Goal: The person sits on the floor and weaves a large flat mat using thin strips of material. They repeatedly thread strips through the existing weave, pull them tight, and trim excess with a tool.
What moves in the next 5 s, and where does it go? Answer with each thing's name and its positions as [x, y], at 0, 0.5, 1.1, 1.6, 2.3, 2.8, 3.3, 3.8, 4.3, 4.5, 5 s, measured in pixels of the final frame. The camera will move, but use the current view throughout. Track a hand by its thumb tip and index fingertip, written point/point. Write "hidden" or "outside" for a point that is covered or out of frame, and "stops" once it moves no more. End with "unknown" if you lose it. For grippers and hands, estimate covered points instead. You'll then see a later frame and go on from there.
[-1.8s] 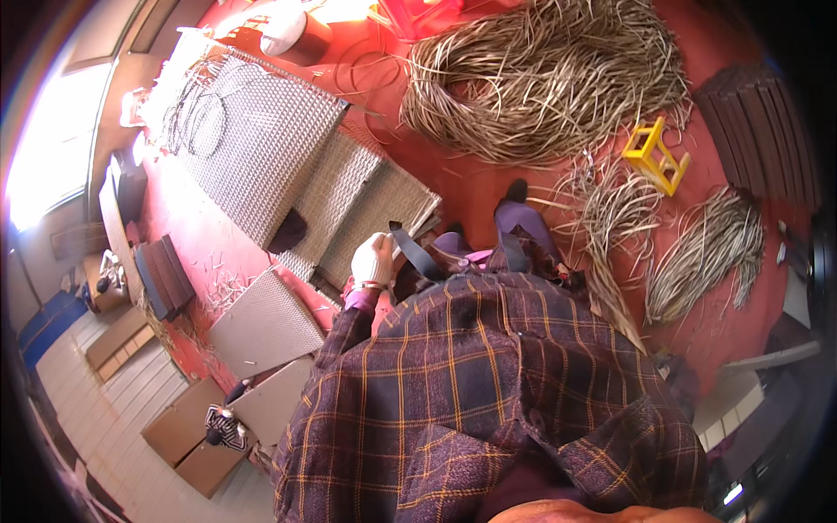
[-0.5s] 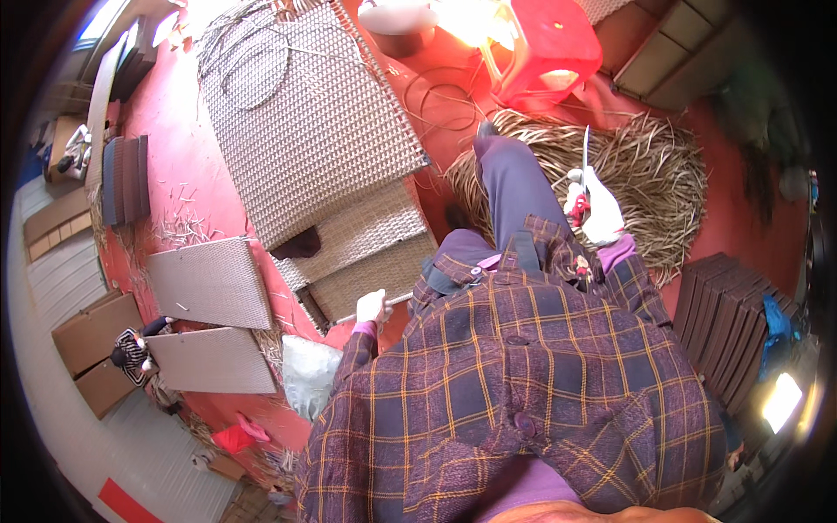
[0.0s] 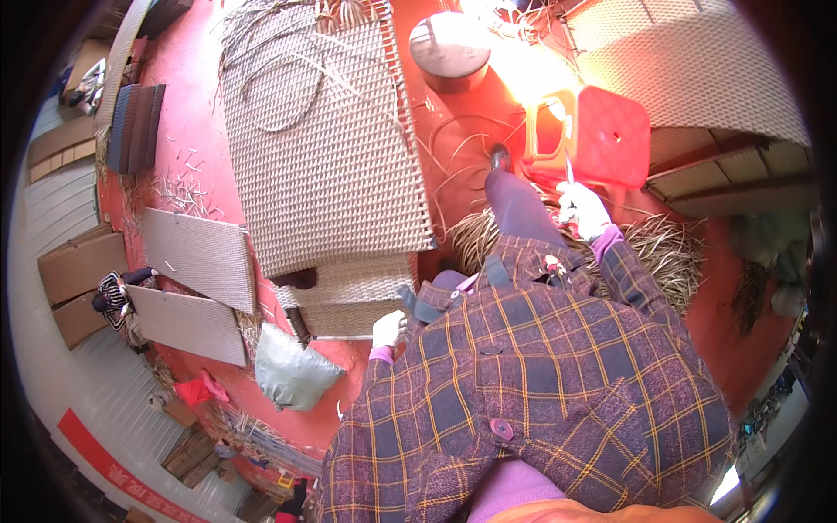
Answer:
red-handled scissors: [570, 190] [581, 108] [576, 59] outside outside outside outside outside [383, 22] [386, 14] outside
left hand: [404, 313]/[405, 314] [428, 229]/[422, 221] [403, 183]/[409, 184] [461, 202]/[456, 202] [534, 137]/[534, 145] [497, 120]/[499, 123] [496, 93]/[506, 88] [524, 90]/[538, 94] [509, 128]/[513, 130] [481, 130]/[487, 128] [442, 32]/[443, 35]
right hand: [567, 187]/[560, 189] [580, 117]/[583, 123] [586, 73]/[587, 78] outside/[551, 5] outside outside outside outside [404, 12]/[408, 11] [398, 5]/[409, 6] outside

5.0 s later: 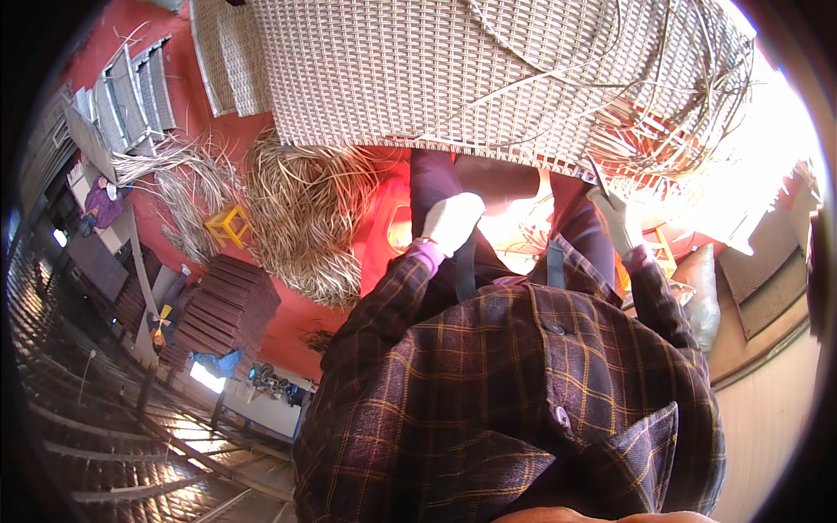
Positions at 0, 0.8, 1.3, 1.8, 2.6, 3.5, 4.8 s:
round stool: [497, 178] [485, 205] hidden hidden hidden hidden hidden
left hand: [472, 212]/[472, 207] [455, 162]/[446, 154] [440, 166]/[433, 160] [420, 184]/[414, 180] [414, 183]/[409, 180] [412, 181]/[409, 177] [454, 143]/[451, 132]
right hand: [593, 196]/[588, 201] [540, 210]/[545, 216] [521, 191]/[523, 197] [513, 185]/[514, 190] [506, 172]/[508, 176] [497, 150]/[501, 152] [502, 130]/[504, 131]

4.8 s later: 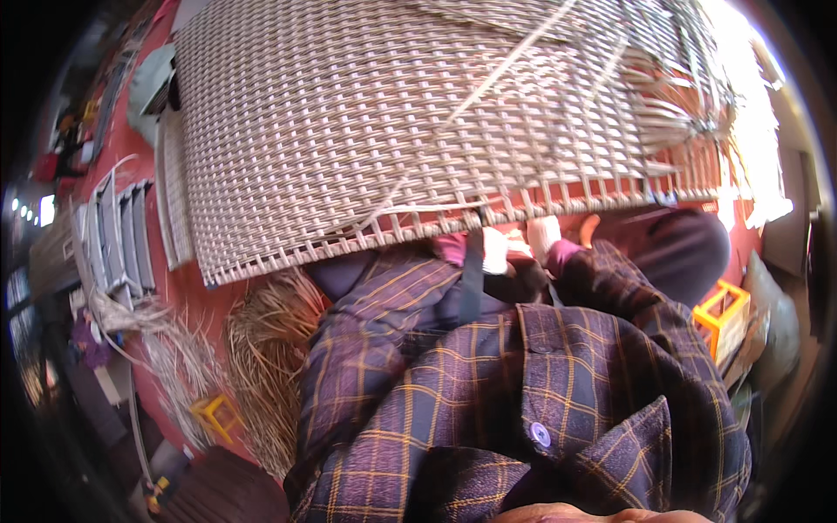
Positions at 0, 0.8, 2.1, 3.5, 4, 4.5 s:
red-handled scissors: hidden [611, 189] [590, 197] [330, 291] [304, 287] [299, 285]
large woven rattan panel: [484, 105] [502, 77] [405, 108] [262, 214] [255, 208] [255, 203]
long thin rattan strip: hidden hidden hidden [257, 315] [257, 315] [277, 308]
left hand: [459, 262]/[451, 249] [341, 277]/[352, 251] [295, 267]/[301, 253] [234, 326]/[230, 313] [239, 317]/[234, 300] [270, 300]/[263, 289]
right hand: [516, 226]/[518, 227] [603, 177]/[587, 170] [633, 155]/[630, 170] [317, 298]/[338, 295] [288, 290]/[305, 284] [293, 291]/[312, 290]

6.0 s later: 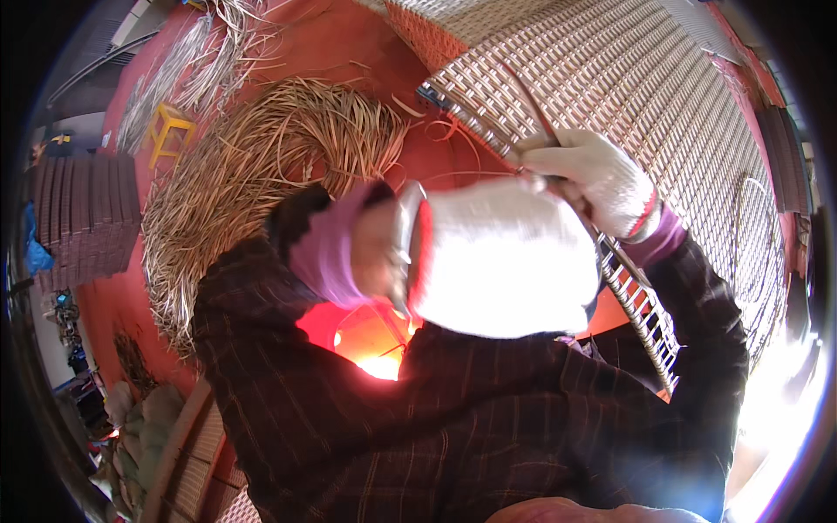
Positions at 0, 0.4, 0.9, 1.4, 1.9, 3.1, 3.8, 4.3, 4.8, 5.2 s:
red-handled scissors: [549, 135] [693, 212] [752, 242] [601, 122] [765, 205] [674, 231] [692, 208] [663, 214] [588, 179] [548, 147]
long thin rattan strip: [536, 178] [641, 196] [622, 153] [546, 67] [654, 47] [644, 215] [632, 100] [613, 175] [556, 195] [431, 58]
left hand: [459, 166]/[539, 153] [580, 170]/[590, 160] [461, 73]/[466, 74] [473, 47]/[512, 39] outside [634, 200]/[631, 186] outside [553, 142]/[591, 146] [527, 187]/[564, 176] [409, 82]/[421, 75]
right hand: [530, 149]/[523, 164] [678, 219]/[668, 217] [756, 221]/[750, 209] [569, 103]/[565, 115] [774, 173]/[771, 157] [653, 241]/[634, 254] [675, 218]/[658, 223] [639, 216]/[619, 228] [565, 192]/[549, 208] [550, 130]/[527, 139]

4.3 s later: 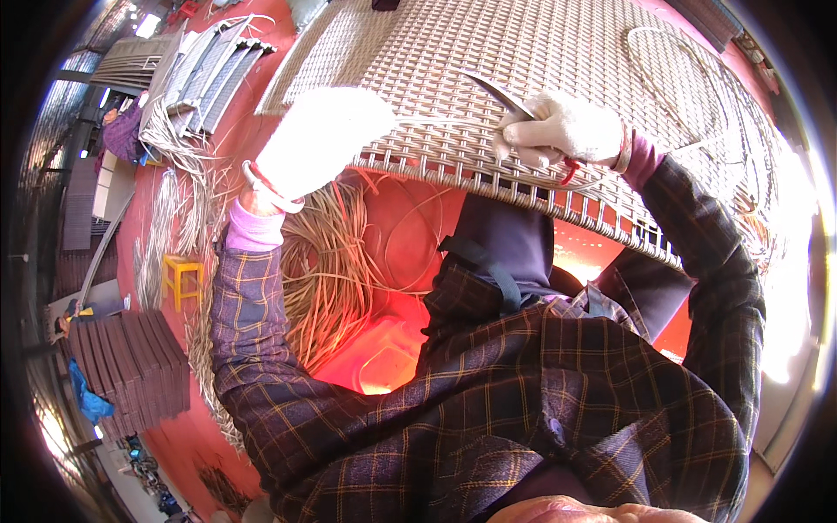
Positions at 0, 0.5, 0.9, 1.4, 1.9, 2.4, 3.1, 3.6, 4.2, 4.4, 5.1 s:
red-handled scissors: [526, 115] [434, 140] [395, 141] [367, 151] [359, 159] [368, 158] [353, 152] [362, 146] stops
long thin rattan strip: [445, 122] [418, 168] [315, 133] [311, 143] [311, 145] [313, 147] [315, 148] [316, 152] [322, 149] stops
left hand: [373, 137]/[402, 117] [391, 178]/[413, 151] [312, 158]/[317, 149] [314, 160]/[319, 154] [315, 159]/[321, 156] [318, 164]/[322, 158] [311, 166]/[320, 159] [307, 163]/[305, 160] [310, 155]/[310, 155] [312, 156]/[315, 159] [312, 157]/[307, 155]
right hand: [501, 133]/[502, 156] [419, 162]/[427, 182] [387, 128]/[381, 146] [379, 154]/[386, 161] [372, 166]/[380, 168] [372, 157]/[370, 169] [350, 154]/[360, 163] [377, 161]/[373, 158] [369, 151]/[371, 148] stops

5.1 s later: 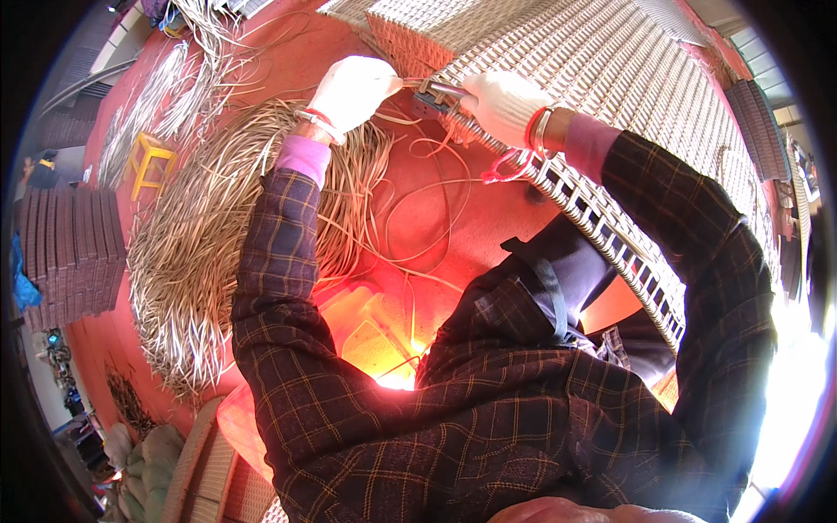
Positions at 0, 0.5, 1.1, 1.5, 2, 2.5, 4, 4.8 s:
red-handled scissors: [467, 99] [470, 98] [485, 115] [535, 98] [528, 145] [495, 126] [576, 128] [554, 110]
long thin rattan strip: [412, 82] [417, 85] [428, 83] [456, 80] [443, 93] [432, 93] [480, 113] [485, 108]
left hand: [394, 85]/[387, 80] [406, 85]/[402, 92] [412, 82]/[409, 79] [427, 73]/[448, 54] [401, 88]/[411, 82] [408, 79]/[402, 76] [428, 69]/[451, 58] [434, 82]/[434, 78]
right hand: [472, 111]/[475, 108] [467, 113]/[472, 116] [455, 94]/[475, 116] [537, 95]/[548, 124] [533, 152]/[529, 172] [485, 138]/[490, 147] [555, 121]/[558, 137] [541, 112]/[547, 109]

